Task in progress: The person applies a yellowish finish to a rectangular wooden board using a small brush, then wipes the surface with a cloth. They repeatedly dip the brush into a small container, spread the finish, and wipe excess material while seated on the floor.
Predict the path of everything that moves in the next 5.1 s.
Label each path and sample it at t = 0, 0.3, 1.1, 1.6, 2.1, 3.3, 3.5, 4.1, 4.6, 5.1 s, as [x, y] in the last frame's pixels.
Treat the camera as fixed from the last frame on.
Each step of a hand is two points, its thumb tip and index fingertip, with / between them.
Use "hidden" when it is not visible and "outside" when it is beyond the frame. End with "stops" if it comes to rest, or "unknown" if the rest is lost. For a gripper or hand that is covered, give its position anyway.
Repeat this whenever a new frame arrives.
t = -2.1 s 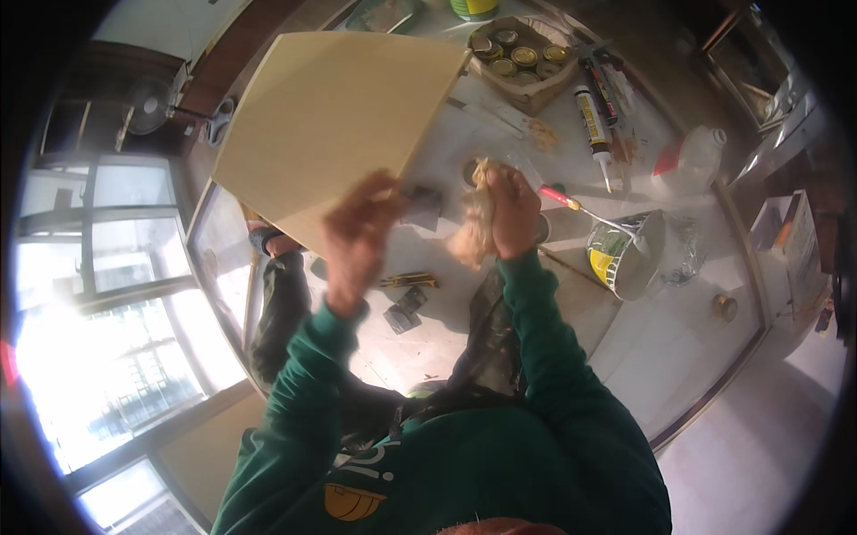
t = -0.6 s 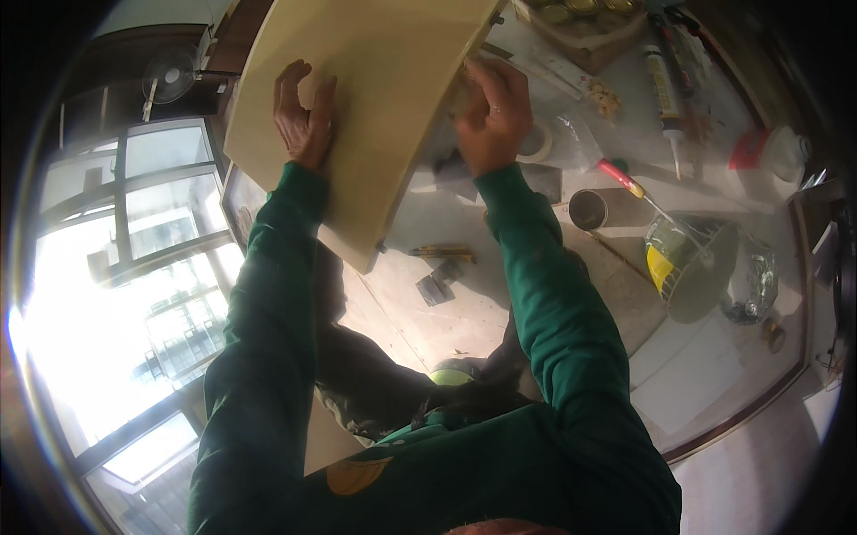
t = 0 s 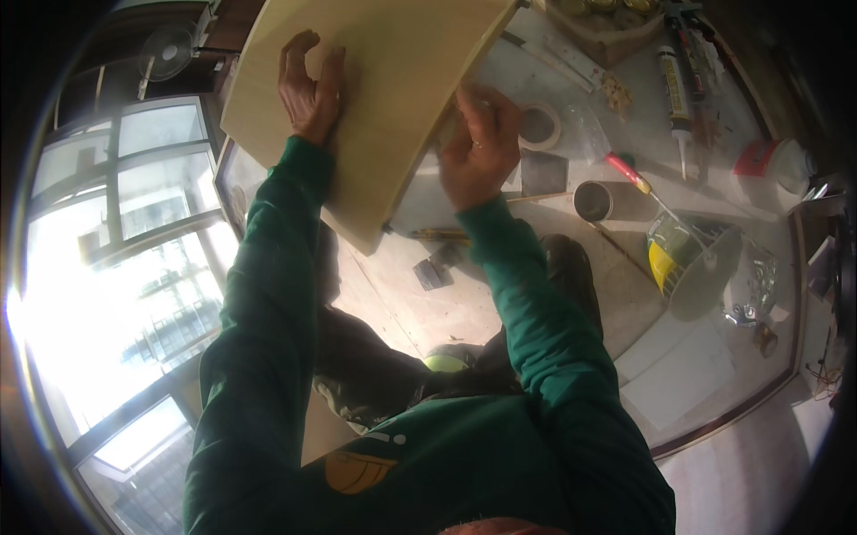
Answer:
stained cream cloth rag: [447, 131] [435, 156] [481, 251] [435, 218] [424, 222] [396, 294] [400, 290] [398, 283] [392, 269] [448, 328]
left hand: [339, 50]/[317, 37] [339, 48]/[315, 37] [343, 41]/[315, 30] [350, 41]/[321, 28] [344, 38]/[314, 30] [348, 36]/[311, 27] [351, 37]/[312, 28] [360, 37]/[317, 23] [364, 35]/[320, 22] [276, 151]/[278, 125]
right hand: [464, 121]/[459, 83] [450, 145]/[444, 107] [487, 202]/[487, 193] [441, 166]/[433, 161] [417, 171]/[425, 164] [405, 252]/[403, 242] [407, 242]/[409, 233] [413, 223]/[418, 222] [408, 220]/[420, 222] [458, 281]/[460, 266]

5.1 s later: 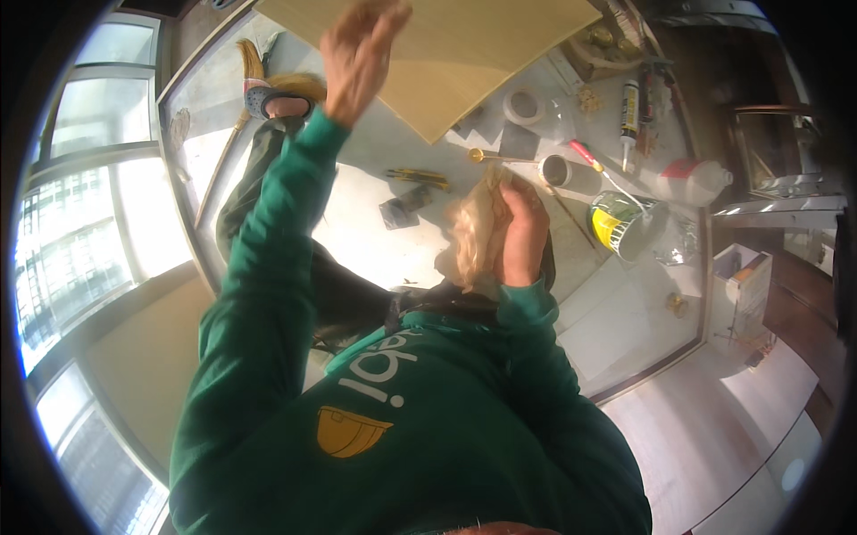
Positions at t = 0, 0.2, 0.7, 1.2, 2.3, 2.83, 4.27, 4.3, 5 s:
stained cream cloth rag: [479, 225] [460, 215] [349, 293] [354, 292] [556, 237] [540, 204] [565, 266] [565, 255] [577, 258]
small open tin can: [553, 170] [553, 170] [553, 170] [553, 170] [553, 170] [547, 172] [494, 180] [493, 181] [565, 180]
left hand: [405, 24]/[395, 10] [416, 212]/[424, 194] [309, 288]/[312, 268] [327, 245]/[336, 231] [369, 205]/[367, 199] [373, 196]/[372, 200] [468, 211]/[504, 117] [470, 210]/[508, 122] [525, 205]/[577, 139]
right hand: [506, 180]/[497, 174] [502, 180]/[486, 166] [400, 247]/[392, 242] [353, 267]/[361, 243] [570, 199]/[566, 202] [546, 178]/[550, 187] [528, 254]/[553, 226] [524, 242]/[548, 220] [573, 183]/[567, 157]

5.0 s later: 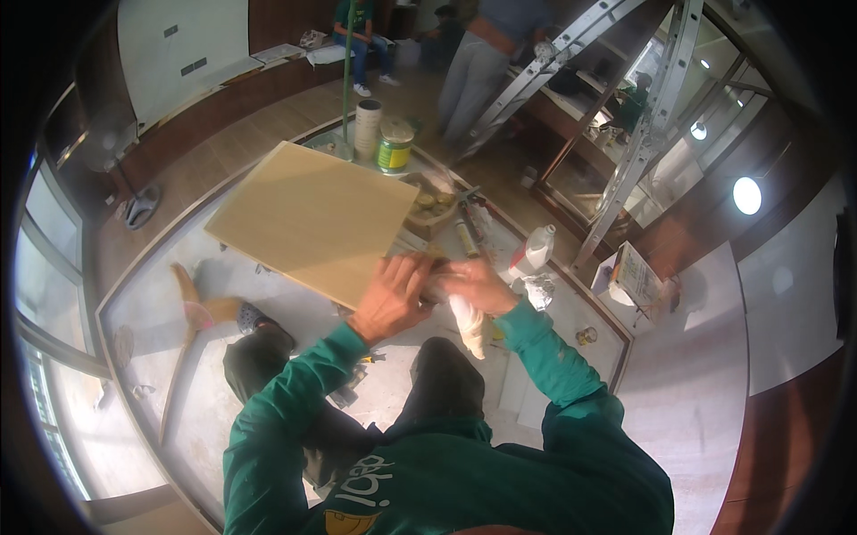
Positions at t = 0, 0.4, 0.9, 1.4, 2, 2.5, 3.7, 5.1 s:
stained cream cloth rag: [466, 316] [500, 313] [513, 269] [515, 168] [496, 166] [478, 308] [454, 344] [429, 329]
small open tin can: [435, 278] [444, 252] [486, 218] [506, 130] [483, 129] [457, 276] [447, 319] hidden
left hand: [426, 309]/[430, 257] [440, 285]/[428, 223] [427, 280]/[412, 236] [407, 284]/[395, 264] [395, 287]/[385, 264] [401, 314]/[393, 287] [410, 321]/[402, 298] [296, 444]/[265, 438]
right hand: [440, 280]/[433, 273] [494, 258]/[482, 260] [499, 214]/[490, 231] [512, 124]/[506, 142] [490, 122]/[483, 141] [463, 270]/[460, 291] [448, 315]/[444, 326] [430, 288]/[420, 286]

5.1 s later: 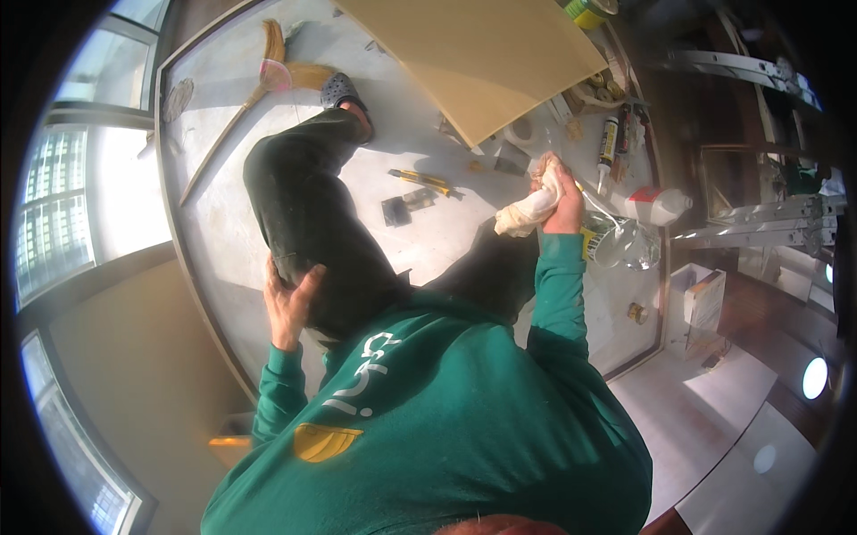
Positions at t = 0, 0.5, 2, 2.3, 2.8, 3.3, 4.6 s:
stained cream cloth rag: [530, 207] [542, 241] [534, 251] [539, 222] [534, 281] [550, 228] [675, 118]
small open tin can: hidden [552, 193] [552, 193] [552, 193] [552, 193] [558, 186] [696, 91]
left hand: [317, 263]/[287, 239] [298, 206]/[275, 181] [474, 160]/[492, 107] [645, 71]/[650, 49] [537, 198]/[534, 182] [549, 172]/[543, 170] [488, 157]/[488, 135]
right hand: [560, 169]/[550, 158] [572, 204]/[562, 194] [566, 223]/[558, 217] [579, 196]/[569, 189] [547, 252]/[540, 250] [566, 199]/[560, 199] [705, 97]/[691, 95]

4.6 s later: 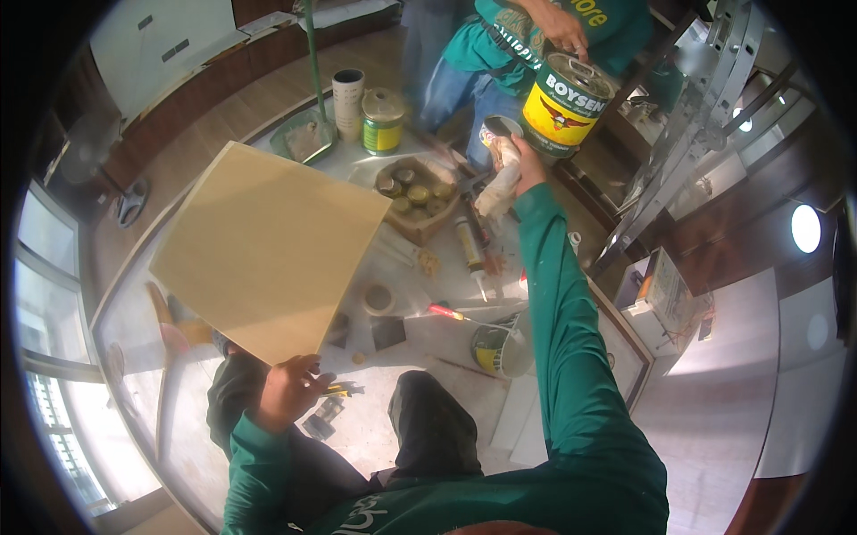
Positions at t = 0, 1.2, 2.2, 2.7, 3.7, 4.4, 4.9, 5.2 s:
stained cream cloth rag: [499, 181] [514, 187] [523, 192] [523, 197] [524, 199] stops
small open tin can: [499, 135] [516, 142] [521, 151] [522, 155] [522, 159] [519, 163] stops
left hand: [328, 379]/[317, 359] [300, 393]/[288, 369] [297, 396]/[287, 374] [292, 387]/[285, 369] stops
right hand: [512, 131]/[501, 141] [529, 142]/[517, 150] [538, 150]/[525, 156] [538, 154]/[526, 160] [538, 160]/[526, 163] [536, 165]/[524, 167] stops

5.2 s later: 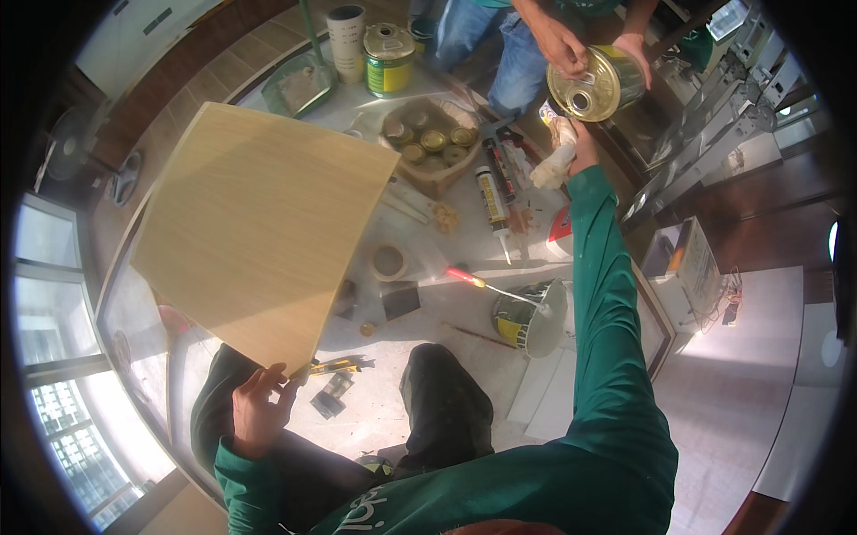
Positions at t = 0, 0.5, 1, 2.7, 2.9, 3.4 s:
stained cream cloth rag: [556, 158] [552, 167] [564, 211] [374, 453] [374, 438] [399, 371]
small open tin can: [553, 114] [549, 114] [543, 132] [347, 419] [353, 399] [391, 341]
left hand: [293, 383]/[284, 368] [290, 385]/[280, 367] [304, 402]/[290, 380] [354, 443]/[321, 412] [366, 423]/[333, 385] [396, 362]/[380, 329]
right hand: [571, 116]/[558, 119] [566, 122]/[553, 127] [561, 145]/[548, 158] [352, 442]/[342, 432] [354, 419]/[345, 410] [391, 350]/[380, 345]

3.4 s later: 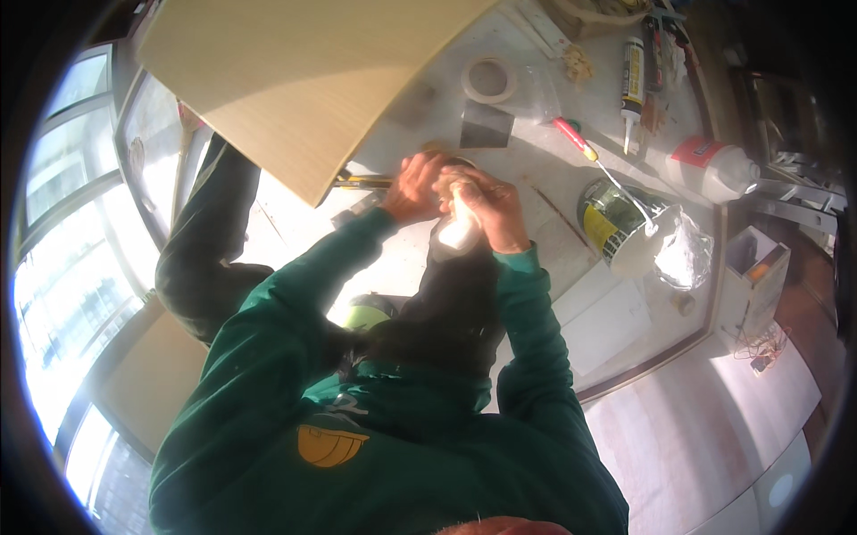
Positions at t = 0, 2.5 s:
stained cream cloth rag: [458, 217] outside
small open tin can: [454, 174] [543, 152]
left hand: [450, 201]/[448, 155] outside
right hand: [458, 186]/[445, 174] [427, 179]/[420, 177]

